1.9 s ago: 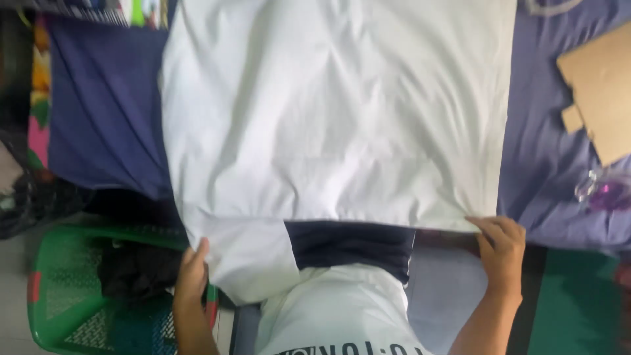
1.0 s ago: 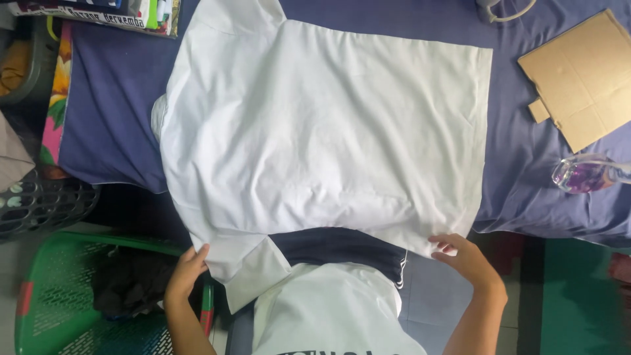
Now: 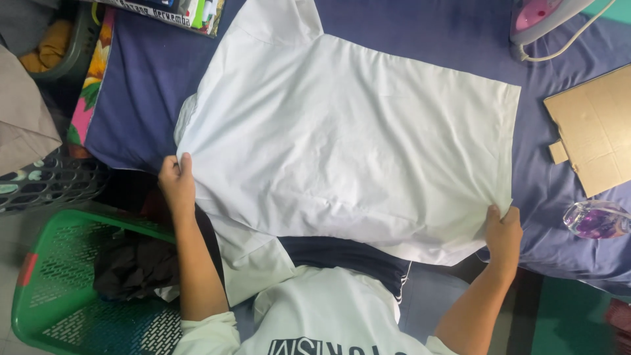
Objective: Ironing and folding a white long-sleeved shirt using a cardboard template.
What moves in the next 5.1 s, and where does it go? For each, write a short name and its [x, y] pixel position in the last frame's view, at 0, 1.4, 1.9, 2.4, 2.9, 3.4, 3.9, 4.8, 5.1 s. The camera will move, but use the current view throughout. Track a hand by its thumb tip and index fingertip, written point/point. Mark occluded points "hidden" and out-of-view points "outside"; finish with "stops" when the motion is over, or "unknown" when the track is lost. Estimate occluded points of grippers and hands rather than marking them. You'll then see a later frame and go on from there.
white long-sleeved shirt: [345, 148] [350, 162] [350, 158] [349, 166] [357, 117] [362, 87] outside [354, 69] [347, 108]
left hand: [187, 157]/[187, 169] [238, 241]/[240, 238] [244, 270]/[241, 258] [166, 268]/[163, 232] [178, 187]/[181, 162] [159, 55]/[180, 57] unknown
right hand: [496, 210]/[500, 215] [502, 258]/[516, 263] [453, 256]/[462, 252] [537, 272]/[528, 262] [539, 193]/[528, 184] [586, 118]/[586, 118] outside [453, 166]/[457, 171] [443, 210]/[446, 218]

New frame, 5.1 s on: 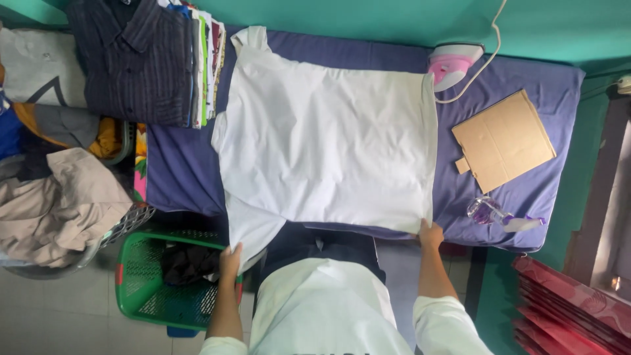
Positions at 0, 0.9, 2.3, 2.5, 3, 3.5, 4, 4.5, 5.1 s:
white long-sleeved shirt: [325, 146] [320, 165] [327, 154] [322, 158] [312, 157] stops
brown cardboard template: [504, 141] [504, 141] [504, 141] [504, 141] [497, 145] [487, 150] [381, 162] [263, 174] [276, 151]
left hand: [244, 239]/[238, 240] [258, 222]/[252, 227] [300, 143]/[301, 122] [305, 146]/[304, 125] [289, 187]/[283, 168] [288, 197]/[283, 181] [280, 192]/[274, 180] [253, 160]/[251, 145] [200, 127]/[195, 125]
right hand: [419, 218]/[424, 223] [420, 186]/[433, 185] [432, 128]/[444, 129] [438, 132]/[445, 134] [448, 177]/[461, 161] [461, 187]/[468, 172] [462, 139]/[468, 132] [288, 147]/[294, 135] [329, 147]/[339, 137]

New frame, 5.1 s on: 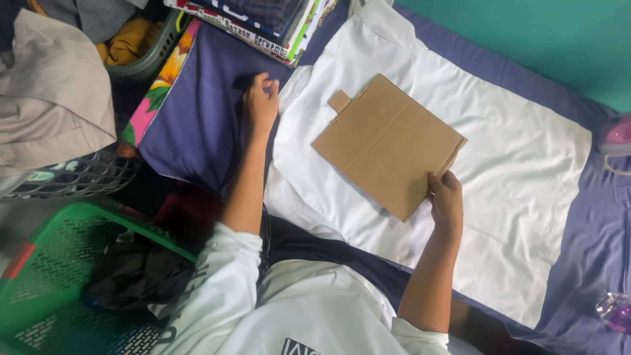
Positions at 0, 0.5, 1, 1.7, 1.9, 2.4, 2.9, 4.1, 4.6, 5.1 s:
white long-sleeved shirt: [424, 168] [415, 168] [419, 169] [419, 168] [420, 165] [426, 168] [420, 173] [414, 175] [407, 168] [408, 177]
brown cardboard template: [388, 147] [361, 129] [344, 122] stops
left hand: [278, 83]/[270, 79] [282, 88]/[278, 88] [282, 89]/[279, 87] [280, 97]/[279, 92] [273, 99]/[273, 92] [284, 91]/[282, 84] [279, 92]/[278, 87] [279, 222]/[262, 219] [276, 243]/[258, 235] [250, 249]/[250, 241]
right hand: [428, 173]/[439, 167] [412, 149]/[413, 142] [396, 141]/[400, 136] [446, 161]/[449, 160] [515, 215]/[520, 211] [547, 260]/[560, 270] [557, 268]/[555, 273] [334, 189]/[332, 165] [347, 180]/[343, 162] [517, 329]/[533, 329]

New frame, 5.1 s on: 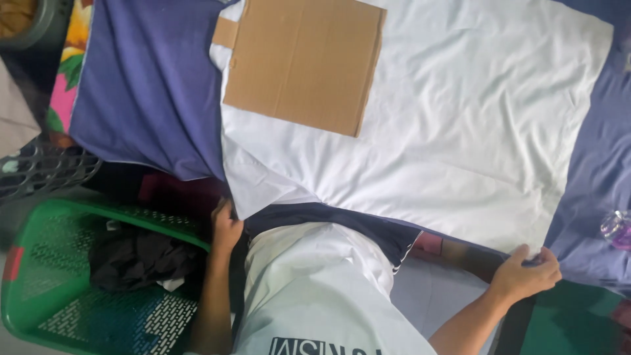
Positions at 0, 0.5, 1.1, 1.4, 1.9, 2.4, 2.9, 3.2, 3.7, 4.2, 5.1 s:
white long-sleeved shirt: [399, 104] [388, 108] [407, 100] [411, 83] [420, 66] [412, 64] [430, 68] [419, 61] [407, 74] [410, 82] [391, 119]
left hand: [240, 213]/[238, 204] [223, 236]/[231, 240] [235, 151]/[248, 127] outside [264, 67]/[249, 48] [294, 75]/[288, 66] outside [237, 137]/[226, 133] [230, 104]/[224, 111] [221, 106]/[221, 111] [203, 171]/[209, 190]
right hand: [525, 247]/[542, 245] [527, 230]/[523, 232] [606, 195]/[610, 188] [616, 140]/[600, 142] [510, 134]/[518, 122] [294, 167]/[328, 116] [506, 84]/[546, 64] [551, 197]/[553, 202] [537, 185]/[552, 187] [544, 196]/[557, 189] [525, 226]/[556, 231]

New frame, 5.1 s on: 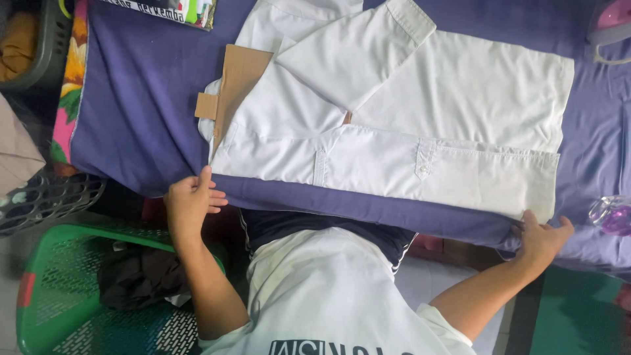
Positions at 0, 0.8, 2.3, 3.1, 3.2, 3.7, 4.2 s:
clear purple spray bottle: [611, 213] outside [482, 281] [550, 300] [552, 303] outside outside
left hand: [210, 168]/[216, 187] [385, 158]/[393, 152] [195, 160]/[190, 151] [426, 174]/[432, 183] [436, 194]/[443, 204] [423, 191]/[434, 193] [312, 123]/[321, 110]
right hand: [530, 214]/[562, 218] outside [451, 279]/[451, 259] [520, 287]/[519, 279] [526, 291]/[525, 282] outside outside

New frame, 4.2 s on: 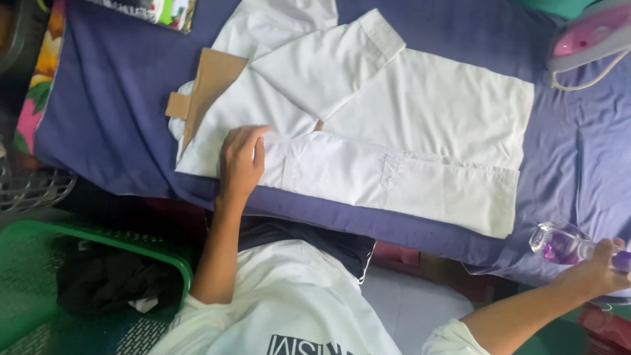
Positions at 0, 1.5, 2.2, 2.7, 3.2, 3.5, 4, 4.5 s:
pink and white iron: [590, 39] [498, 116] [352, 195] [345, 209] [333, 201] [319, 190] [354, 201] [390, 220]
left hand: [262, 143]/[269, 131] [258, 146]/[258, 128] [274, 133]/[271, 111] stops
right hand: [607, 241]/outside [512, 125]/[532, 90] [348, 189]/[360, 170] [337, 192]/[355, 188] [324, 182]/[345, 184] [310, 172]/[328, 174] [347, 178]/[367, 179] [398, 207]/[422, 193]

